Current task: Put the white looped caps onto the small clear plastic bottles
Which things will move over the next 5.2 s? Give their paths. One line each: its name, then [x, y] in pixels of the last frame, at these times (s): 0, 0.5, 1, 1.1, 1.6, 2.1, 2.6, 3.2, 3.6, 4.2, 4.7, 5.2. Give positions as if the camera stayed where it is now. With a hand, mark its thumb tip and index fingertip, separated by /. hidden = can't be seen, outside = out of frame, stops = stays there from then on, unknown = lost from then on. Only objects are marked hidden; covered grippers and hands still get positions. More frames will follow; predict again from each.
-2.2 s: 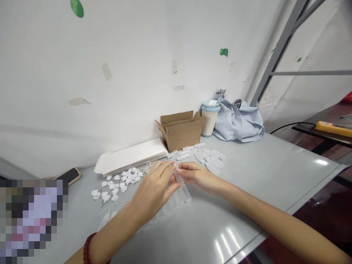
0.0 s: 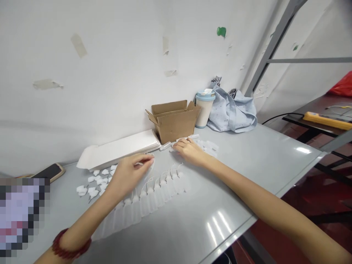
small clear plastic bottle: [175, 149] [163, 167] [144, 198] [147, 200] [155, 196] [155, 198] [156, 198] [140, 201] outside outside outside outside
white looped cap: [152, 159] [138, 188] [138, 193] [141, 195] [147, 194] [153, 193] [149, 195] [145, 186] [119, 242] [101, 254] outside outside
left hand: [155, 159]/[156, 161] [135, 187]/[133, 189] [139, 192]/[143, 195] [140, 195]/[148, 198] [148, 200]/[153, 199] [154, 202]/[156, 194] [151, 198]/[155, 189] [150, 211]/[145, 187] outside/[121, 244] outside/[104, 258] outside/[94, 246] [124, 177]/[129, 177]
right hand: [180, 152]/[173, 151] [163, 169]/[156, 164] [153, 201]/[141, 196] [153, 204]/[140, 195] [156, 202]/[144, 194] [158, 199]/[154, 195] [157, 201]/[143, 188] [142, 191]/[140, 184] outside/[114, 249] [164, 220]/[161, 218] [180, 176]/[179, 175] [187, 138]/[186, 140]

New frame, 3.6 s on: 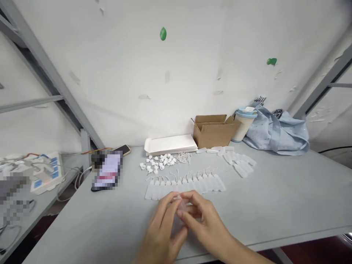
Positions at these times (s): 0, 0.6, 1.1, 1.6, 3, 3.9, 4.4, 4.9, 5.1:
small clear plastic bottle: [179, 210] [158, 223] [160, 225] [160, 225] [160, 225] [160, 225] [160, 225] hidden hidden
white looped cap: [178, 199] [158, 208] [158, 210] [158, 210] [158, 210] hidden hidden hidden hidden
small clear plastic bottle: hidden hidden hidden hidden [202, 149] [191, 181] [193, 181] [189, 196] [187, 198]
white looped cap: hidden hidden hidden [173, 159] [172, 151] [185, 175] [188, 176] [184, 192] [181, 193]
left hand: [178, 218]/[182, 199] [156, 230]/[160, 210] [158, 217]/[159, 198] [172, 163]/[174, 165] [173, 149]/[173, 153] [184, 178]/[186, 179] [185, 179]/[189, 182] [186, 195]/[182, 195] [182, 195]/[180, 196]
right hand: [178, 209]/[176, 201] [209, 198]/[204, 199] [224, 171]/[219, 172] [226, 145]/[224, 147] [207, 152]/[199, 149] [194, 187]/[185, 175] [193, 188]/[185, 174] [187, 203]/[183, 190] [184, 209]/[181, 196]

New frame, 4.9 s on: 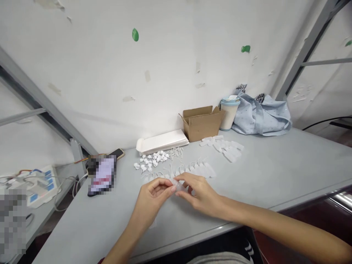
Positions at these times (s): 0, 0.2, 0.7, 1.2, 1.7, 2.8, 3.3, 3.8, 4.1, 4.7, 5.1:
small clear plastic bottle: [179, 186] [176, 188] [176, 192] [170, 205] [158, 217] stops
white looped cap: [173, 183] [171, 184] [172, 185] [168, 197] [158, 205] stops
white looped cap: hidden hidden hidden hidden hidden hidden hidden hidden [171, 154] [169, 165] [174, 170]
left hand: [175, 185]/[173, 186] [172, 185]/[171, 187] [175, 199]/[174, 185] [171, 213]/[169, 196] [156, 227]/[161, 204] [154, 223]/[161, 202] [159, 205]/[161, 186] [168, 156]/[175, 157] [170, 156]/[170, 159] [169, 166]/[170, 167] [174, 170]/[176, 172]
right hand: [177, 192]/[173, 181] [174, 198]/[171, 186] [173, 196]/[173, 188] [171, 209]/[170, 197] [175, 211]/[167, 195] [176, 206]/[168, 194] [177, 202]/[169, 192] [178, 198]/[174, 190] [187, 179]/[181, 175] [208, 147]/[200, 145] [208, 145]/[199, 145]

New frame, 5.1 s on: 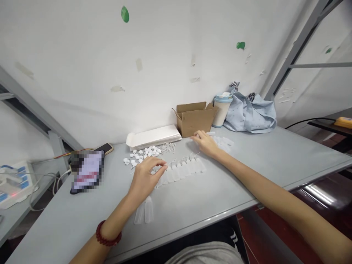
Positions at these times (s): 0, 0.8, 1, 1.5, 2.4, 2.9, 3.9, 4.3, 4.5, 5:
small clear plastic bottle: [195, 138] [176, 167] [175, 169] [179, 166] [179, 170] [184, 176] [158, 216] [157, 210] stops
white looped cap: [166, 165] [170, 166] [171, 165] [176, 162] [176, 162] [180, 165] [158, 203] [156, 198] stops
left hand: [166, 166]/[167, 167] [170, 168]/[172, 166] [170, 169]/[173, 166] [172, 175]/[183, 162] [179, 177]/[180, 161] [179, 181]/[183, 166] [151, 226]/[157, 201] [151, 218]/[160, 198] [151, 216]/[159, 199] [156, 168]/[156, 166]
right hand: [200, 142]/[191, 141] [178, 173]/[182, 170] [178, 173]/[182, 171] [179, 170]/[174, 159] [179, 165]/[175, 163] [182, 164]/[179, 165] [181, 164]/[181, 166] [183, 162]/[182, 165] [182, 163]/[182, 165] [190, 148]/[189, 151]

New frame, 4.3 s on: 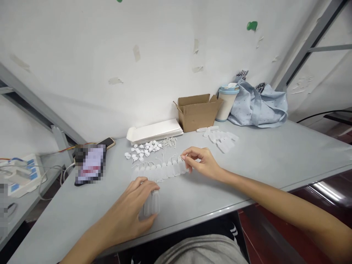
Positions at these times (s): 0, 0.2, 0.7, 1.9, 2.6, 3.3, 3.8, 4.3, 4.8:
small clear plastic bottle: hidden hidden hidden [201, 130] [200, 137] [177, 162] [179, 163] [180, 157] [177, 157]
white looped cap: hidden hidden hidden [160, 133] [153, 146] [167, 158] [170, 159] [171, 156] [168, 154]
left hand: [150, 211]/[160, 193] [151, 209]/[159, 193] [155, 163]/[156, 160] [164, 133]/[163, 134] [154, 148]/[154, 147] [167, 158]/[168, 157] [170, 158]/[170, 157] [171, 157]/[172, 154] [169, 156]/[169, 153]
right hand: [183, 157]/[182, 160] [182, 158]/[182, 160] [191, 143]/[190, 146] [205, 134]/[205, 130] [198, 139]/[195, 135] [186, 166]/[181, 159] [185, 167]/[177, 158] [189, 159]/[181, 156] [184, 159]/[176, 152]

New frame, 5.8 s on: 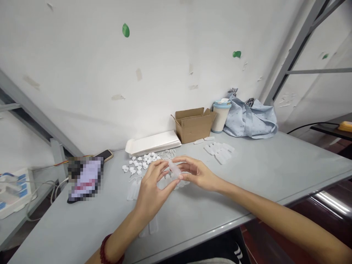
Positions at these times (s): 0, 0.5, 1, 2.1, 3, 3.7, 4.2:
small clear plastic bottle: [175, 169] [175, 170] [173, 170] [175, 176] [168, 193] [160, 219] [160, 217]
white looped cap: [170, 162] [170, 164] [171, 165] [174, 166] [168, 180] [163, 194] [159, 204]
left hand: [176, 178]/[174, 164] [172, 176]/[173, 166] [173, 172]/[170, 165] [172, 185]/[179, 168] [166, 201]/[170, 188] [156, 225]/[165, 212] [154, 180]/[156, 174]
right hand: [179, 178]/[172, 162] [179, 179]/[175, 165] [179, 179]/[174, 171] [176, 185]/[175, 163] [179, 178]/[174, 168] [179, 175]/[179, 178] [194, 148]/[194, 151]

